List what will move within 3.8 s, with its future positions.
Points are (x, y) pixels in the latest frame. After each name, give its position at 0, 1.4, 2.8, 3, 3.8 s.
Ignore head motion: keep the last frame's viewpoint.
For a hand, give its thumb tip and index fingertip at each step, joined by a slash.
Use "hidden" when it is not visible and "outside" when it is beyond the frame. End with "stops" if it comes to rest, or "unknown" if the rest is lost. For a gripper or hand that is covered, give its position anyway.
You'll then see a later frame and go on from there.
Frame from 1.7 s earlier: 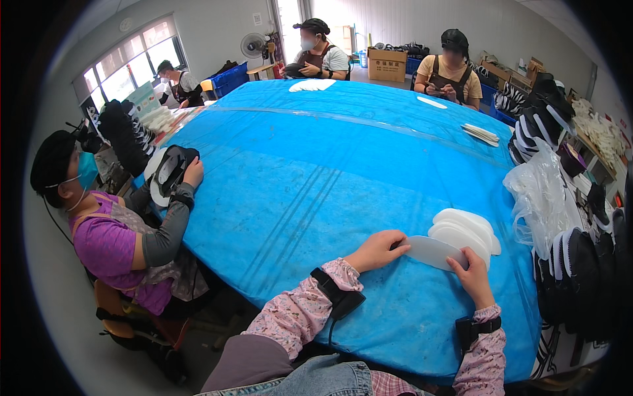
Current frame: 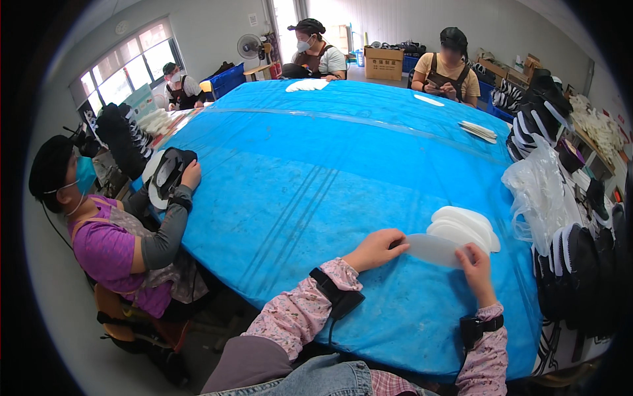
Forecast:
white oval shoe insert: (435, 250) (450, 242) stops
right hand: (457, 250)/(460, 250) (466, 245)/(474, 245) stops

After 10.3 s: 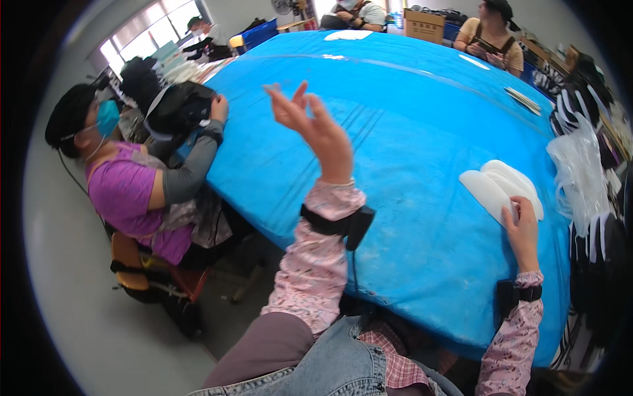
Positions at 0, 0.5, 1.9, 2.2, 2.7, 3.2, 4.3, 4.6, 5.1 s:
left hand: (327, 96)/(278, 79) (190, 133)/(179, 127) (450, 186)/(458, 179) (437, 172)/(442, 180) (380, 121)/(416, 114) (374, 126)/(390, 123) (522, 199)/(541, 208) (556, 368)/outside (512, 382)/outside
right hand: (505, 207)/(512, 198) (503, 208)/(509, 202) (476, 211)/(483, 198) (501, 195)/(495, 197) (534, 142)/(500, 123) (524, 185)/(513, 173) (492, 208)/(499, 197) (494, 210)/(498, 200) (498, 212)/(500, 201)

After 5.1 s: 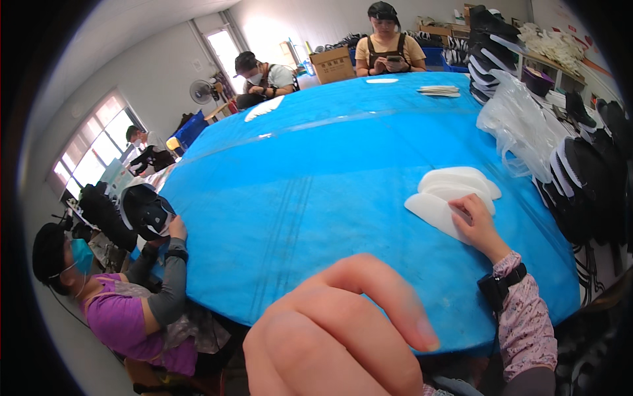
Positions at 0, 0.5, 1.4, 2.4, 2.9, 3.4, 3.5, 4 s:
left hand: outside outside (211, 390)/outside (422, 322)/outside (462, 327)/outside (519, 336)/(530, 337) (505, 269)/(515, 266) (417, 222)/(414, 200)
right hand: (456, 213)/(453, 202) (456, 214)/(454, 202) (458, 212)/(455, 201) (461, 211)/(456, 201) (461, 212)/(457, 202) (450, 226)/(453, 196) (446, 229)/(450, 197) (445, 227)/(443, 221)

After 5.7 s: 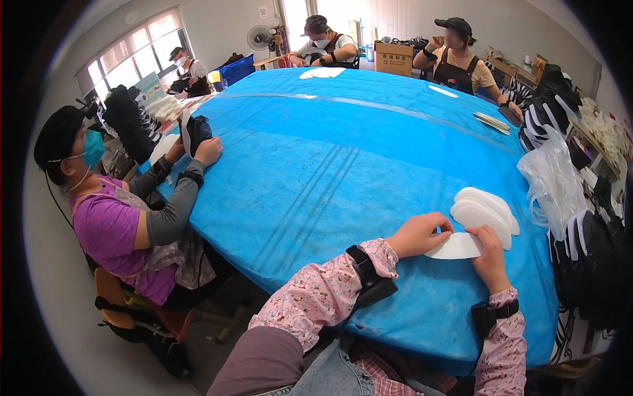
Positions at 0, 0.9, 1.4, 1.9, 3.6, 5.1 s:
left hand: (449, 234)/(450, 229) (448, 236)/(445, 232) (447, 236)/(446, 233) (449, 241)/(449, 235) (453, 258)/(452, 233) unknown

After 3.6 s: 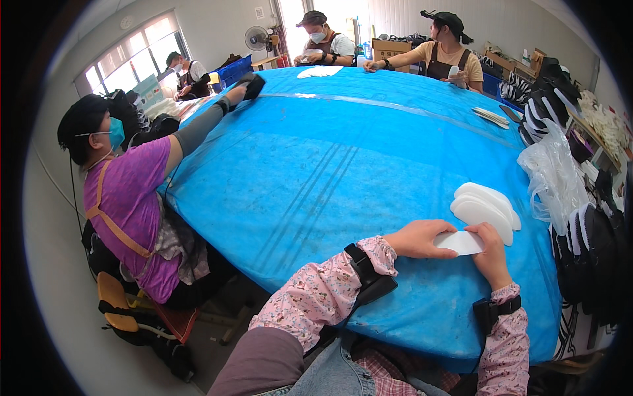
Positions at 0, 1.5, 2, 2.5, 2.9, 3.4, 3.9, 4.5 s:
right hand: (471, 242)/(469, 228) (470, 242)/(469, 228) (471, 242)/(468, 229) (471, 242)/(469, 228) (467, 244)/(467, 227) (457, 254)/(461, 225) (454, 251)/(463, 223) (451, 252)/(466, 226)

